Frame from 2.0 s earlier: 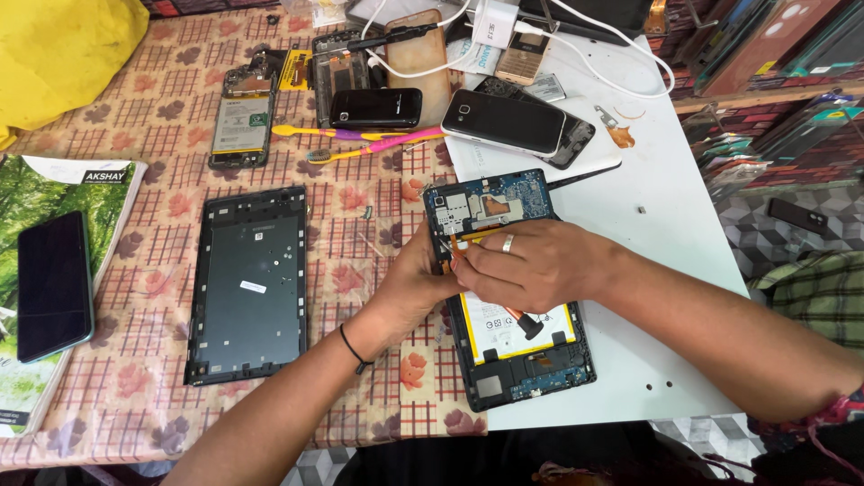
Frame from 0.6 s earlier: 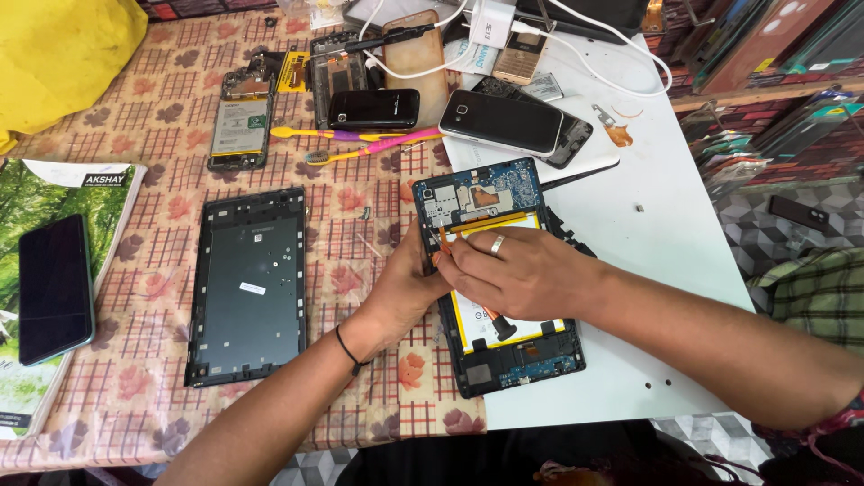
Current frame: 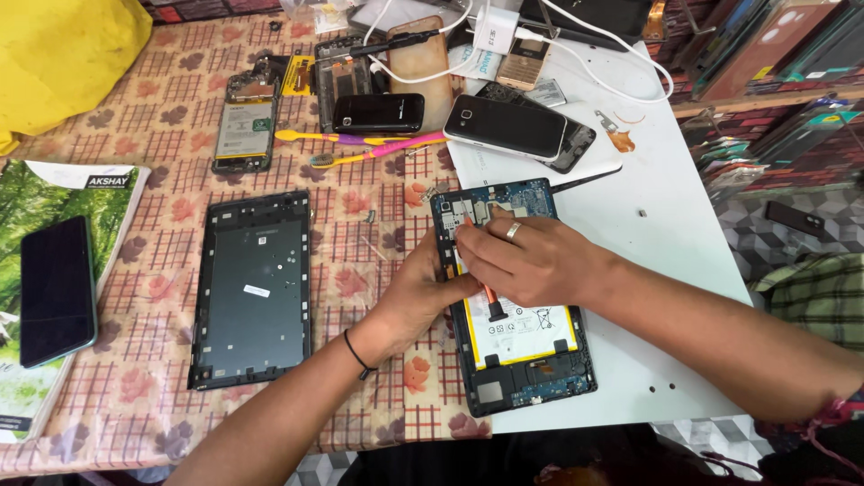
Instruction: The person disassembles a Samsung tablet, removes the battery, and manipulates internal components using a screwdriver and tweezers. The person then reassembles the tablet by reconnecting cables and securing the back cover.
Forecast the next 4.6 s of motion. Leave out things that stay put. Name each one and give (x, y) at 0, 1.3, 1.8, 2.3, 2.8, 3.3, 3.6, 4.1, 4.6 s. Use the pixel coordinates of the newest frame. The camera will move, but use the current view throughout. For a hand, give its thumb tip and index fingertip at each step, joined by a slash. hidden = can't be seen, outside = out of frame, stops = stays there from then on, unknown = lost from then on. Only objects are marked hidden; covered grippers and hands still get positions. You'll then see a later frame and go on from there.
opened Samsung tablet with exposed battery: (513, 300) (527, 321) stops
black and orange screwdriver: (486, 281) (502, 194) (494, 203) (497, 210) (497, 223) (491, 222) (483, 241) (489, 242) (487, 230)
left hand: (482, 286)/(479, 231) (504, 305)/(505, 246) (503, 304)/(504, 230) (501, 302)/(503, 252) (501, 307)/(501, 253) (502, 309)/(500, 245) (502, 310)/(499, 249) (503, 309)/(501, 247) (503, 309)/(499, 234)
right hand: (485, 266)/(472, 243) (485, 230)/(534, 155) (482, 236)/(526, 172) (477, 239)/(529, 184) (474, 251)/(512, 204) (482, 244)/(501, 201) (487, 250)/(488, 228) (474, 271)/(495, 230) (480, 247)/(503, 210)

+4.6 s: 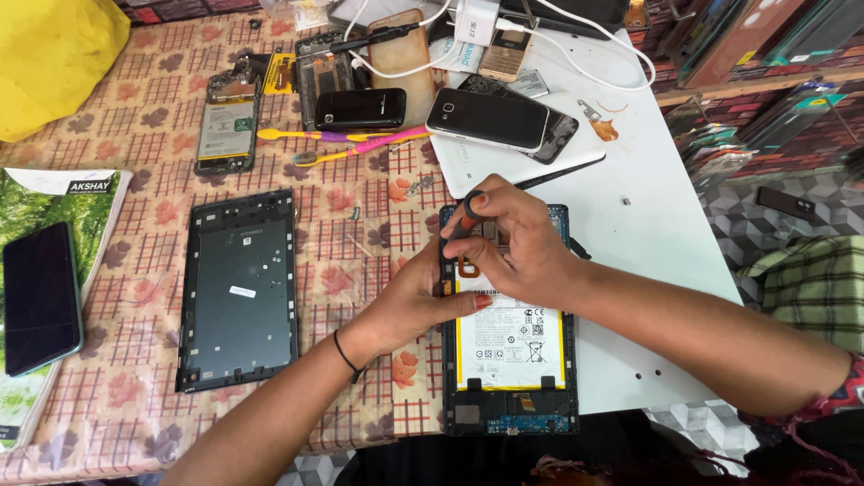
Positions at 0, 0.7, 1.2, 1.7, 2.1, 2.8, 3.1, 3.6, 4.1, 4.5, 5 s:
opened Samsung tablet with exposed battery: (508, 316) (508, 319) (507, 318) (507, 319) (505, 318) (499, 307) (455, 257) (386, 216) (435, 315) stops
black and orange screwdriver: (463, 224) (466, 228) (460, 230) (466, 227) (458, 226) (445, 252) (505, 216) (476, 151) (441, 204) (471, 237) (471, 231)
left hand: (484, 303)/(479, 227) (483, 304)/(482, 245) (484, 300)/(485, 245) (487, 305)/(483, 250) (482, 302)/(470, 218) (471, 289)/(474, 244) (429, 242)/(426, 207) (356, 200)/(346, 163) (439, 276)/(440, 231) (427, 270)/(435, 228) (428, 274)/(441, 221)
right hand: (458, 242)/(475, 203) (451, 253)/(468, 206) (472, 239)/(468, 213) (454, 249)/(479, 207) (460, 243)/(467, 209) (448, 253)/(453, 251) (478, 219)/(487, 197) (502, 202)/(473, 156) (456, 200)/(439, 219) (460, 247)/(443, 233) (459, 239)/(436, 221)

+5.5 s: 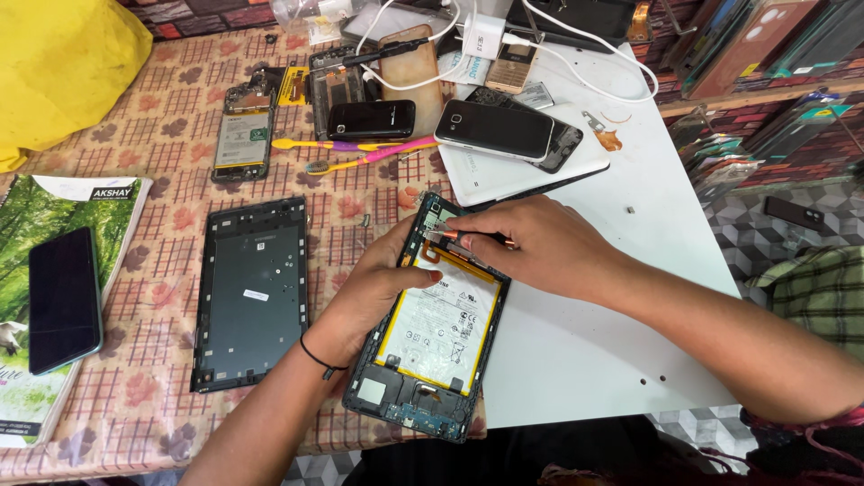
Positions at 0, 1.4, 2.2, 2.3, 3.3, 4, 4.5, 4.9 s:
left hand: (433, 283)/(447, 226) (439, 284)/(451, 229) (436, 282)/(443, 233) (435, 280)/(442, 231) (435, 278)/(434, 238) (433, 279)/(433, 223) (432, 279)/(433, 221) (432, 278)/(431, 234)
right hand: (471, 248)/(446, 230) (474, 248)/(454, 233) (441, 224)/(484, 219) (435, 225)/(479, 216) (430, 235)/(423, 230) (458, 234)/(461, 231) (444, 245)/(452, 241) (433, 238)/(426, 233)

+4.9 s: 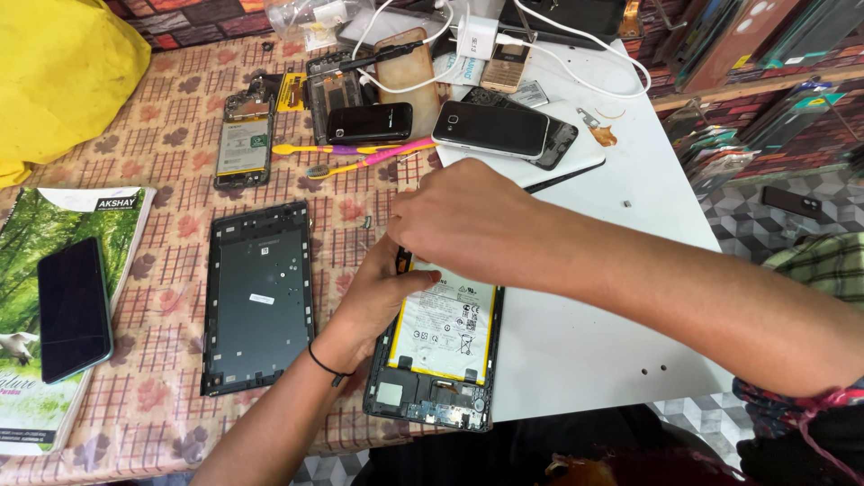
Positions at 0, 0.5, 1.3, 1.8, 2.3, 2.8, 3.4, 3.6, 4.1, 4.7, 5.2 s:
opened Samsung tablet with exposed battery: (441, 313) (435, 287) (463, 249) (466, 275) (467, 273) (473, 276) (470, 278) (470, 281) (469, 288) (469, 289) (470, 275)
black and orange screwdriver: hidden (462, 183) (526, 188) (516, 215) (520, 213) (522, 215) (522, 219) (521, 220) (517, 225) (517, 227) (522, 216)
left hand: (433, 280)/(430, 236) (420, 259)/(413, 197) (385, 232)/(351, 168) (413, 241)/(384, 184) (412, 237)/(405, 193) (403, 229)/(414, 236) (408, 241)/(411, 227) (405, 237)/(408, 226) (408, 241)/(407, 234) (412, 235)/(410, 231) (408, 236)/(392, 201)
right hand: (433, 240)/(426, 235) (465, 195)/(475, 181) (492, 233)/(520, 207) (486, 260)/(509, 229) (489, 259)/(513, 227) (491, 265)/(516, 230) (489, 269)/(514, 235) (488, 270)/(516, 238) (486, 274)/(511, 241) (484, 275)/(511, 242) (486, 264)/(515, 232)

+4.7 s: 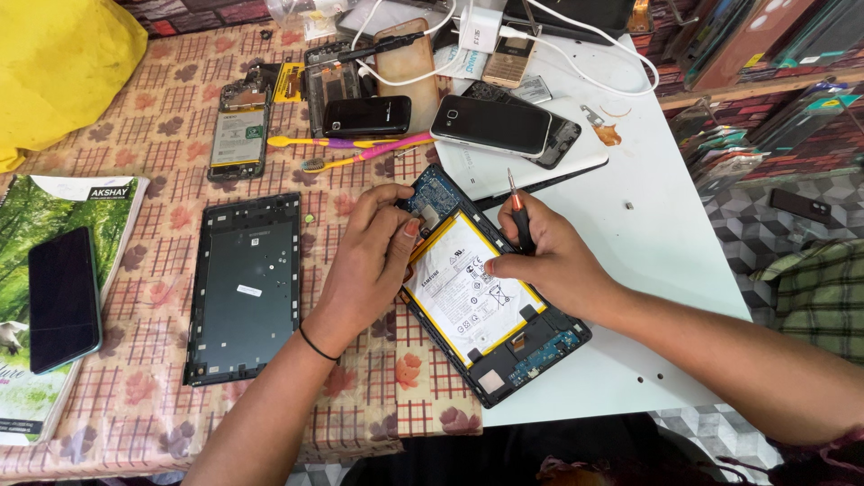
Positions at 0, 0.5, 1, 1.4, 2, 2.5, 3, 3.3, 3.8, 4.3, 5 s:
opened Samsung tablet with exposed battery: (471, 285) (472, 270) (483, 270) (500, 294) (506, 294) (506, 296) (508, 296) (505, 290) (498, 271) (486, 271) (484, 290)
black and orange screwdriver: (521, 223) (527, 212) (526, 200) (527, 215) (531, 216) (529, 218) (530, 219) (534, 208) (572, 129) (519, 216) (504, 277)
left hand: (414, 228)/(413, 225) (410, 229)/(396, 193) (412, 232)/(413, 213) (427, 270)/(436, 235) (430, 276)/(437, 244) (430, 276)/(439, 236) (429, 277)/(436, 239) (428, 260)/(439, 226) (404, 220)/(426, 213) (405, 218)/(422, 214) (412, 219)/(429, 222)
right hand: (487, 270)/(515, 238) (488, 259)/(519, 228) (499, 252)/(521, 218) (511, 273)/(525, 232) (516, 274)/(528, 235) (514, 274)/(526, 237) (516, 275)/(529, 238) (519, 267)/(531, 226) (577, 144)/(574, 141) (532, 206)/(500, 183) (475, 281)/(482, 262)

